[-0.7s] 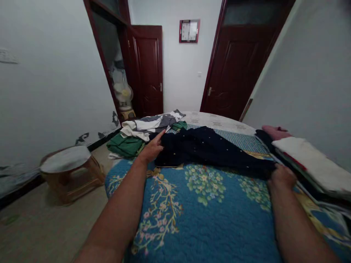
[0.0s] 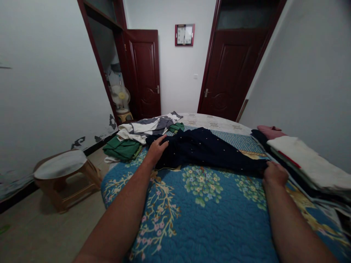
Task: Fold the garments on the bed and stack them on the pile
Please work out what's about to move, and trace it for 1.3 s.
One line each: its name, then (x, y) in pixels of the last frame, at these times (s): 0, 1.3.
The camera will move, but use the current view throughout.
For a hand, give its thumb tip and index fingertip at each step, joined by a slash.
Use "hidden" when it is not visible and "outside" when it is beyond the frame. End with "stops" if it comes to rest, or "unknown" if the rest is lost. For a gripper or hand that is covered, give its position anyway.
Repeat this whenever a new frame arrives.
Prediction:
navy polka-dot T-shirt: (204, 150) (190, 149)
left hand: (168, 142)/(168, 135) (177, 149)/(179, 149)
right hand: (267, 160)/(266, 162) (209, 156)/(209, 162)

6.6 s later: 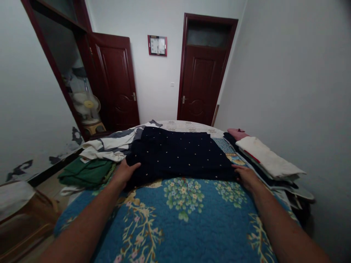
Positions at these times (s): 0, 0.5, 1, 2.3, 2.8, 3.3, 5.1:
navy polka-dot T-shirt: (180, 156) (184, 163) (187, 167) (185, 167) (186, 167) (184, 167) (175, 164)

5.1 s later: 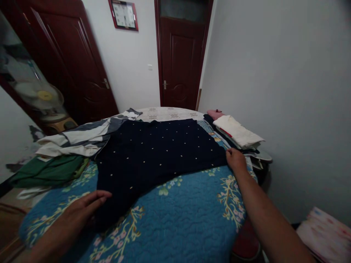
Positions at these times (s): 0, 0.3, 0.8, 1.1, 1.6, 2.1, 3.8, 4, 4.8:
right hand: (229, 152)/(227, 151) (229, 153)/(228, 153) (225, 152)/(224, 150) (182, 173)/(179, 172) (170, 178)/(170, 179) (172, 184)/(171, 185) (117, 185)/(116, 172) (116, 188)/(112, 178) (118, 185)/(114, 181)

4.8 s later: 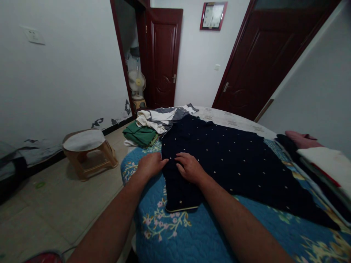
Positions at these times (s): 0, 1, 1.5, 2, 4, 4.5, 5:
navy polka-dot T-shirt: (219, 157) (219, 157) (219, 157) (225, 151) (217, 139) stops
left hand: (166, 158)/(161, 161) (166, 168)/(173, 166) (163, 173)/(174, 169) (168, 184)/(177, 183) (178, 132)/(174, 128) (172, 132)/(170, 135) (173, 132)/(169, 134)
right hand: (176, 165)/(173, 159) (199, 171)/(198, 160) (302, 203)/(302, 195) (327, 216)/(319, 214) (276, 156)/(279, 157) (276, 158)/(277, 160) (277, 154)/(277, 153)

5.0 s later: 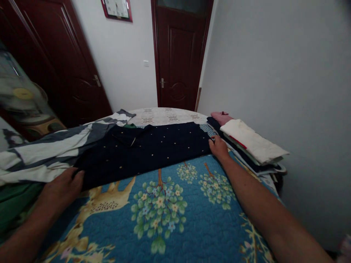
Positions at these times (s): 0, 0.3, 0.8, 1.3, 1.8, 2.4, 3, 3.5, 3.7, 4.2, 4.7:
navy polka-dot T-shirt: (157, 147) (157, 147) (158, 157) (165, 175) (170, 173) (169, 170) (162, 174) (164, 171) (164, 169) (161, 167) (161, 167)
left hand: (84, 171)/(82, 175) (86, 170)/(82, 170) (69, 187)/(70, 186) (55, 240)/(54, 249) (49, 228)/(59, 217) (55, 213)/(57, 209) (74, 192)/(88, 182) (137, 166)/(139, 164) (141, 158)/(142, 157) (129, 157)/(122, 153) (125, 168)/(116, 160)
right hand: (210, 140)/(210, 138) (210, 140)/(210, 139) (223, 152)/(223, 151) (238, 170)/(238, 170) (204, 164)/(204, 159) (203, 166)/(203, 161) (203, 168)/(200, 162) (201, 170)/(197, 164) (200, 170)/(196, 162) (199, 170)/(195, 162) (191, 157)/(191, 151)

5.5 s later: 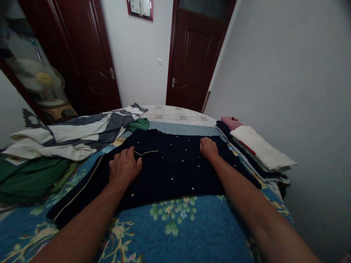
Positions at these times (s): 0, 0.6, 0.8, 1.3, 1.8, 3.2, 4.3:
left hand: (140, 157)/(133, 148) (141, 155)/(133, 148) (140, 155)/(133, 148) (140, 155)/(132, 148) (140, 154)/(133, 148) (132, 154)/(125, 145) (114, 163)/(114, 160)
right hand: (200, 143)/(201, 144) (186, 156)/(185, 153) (164, 178)/(166, 166) (218, 167)/(219, 158) (256, 172)/(255, 174) (254, 175)/(255, 177) (254, 175)/(255, 176)

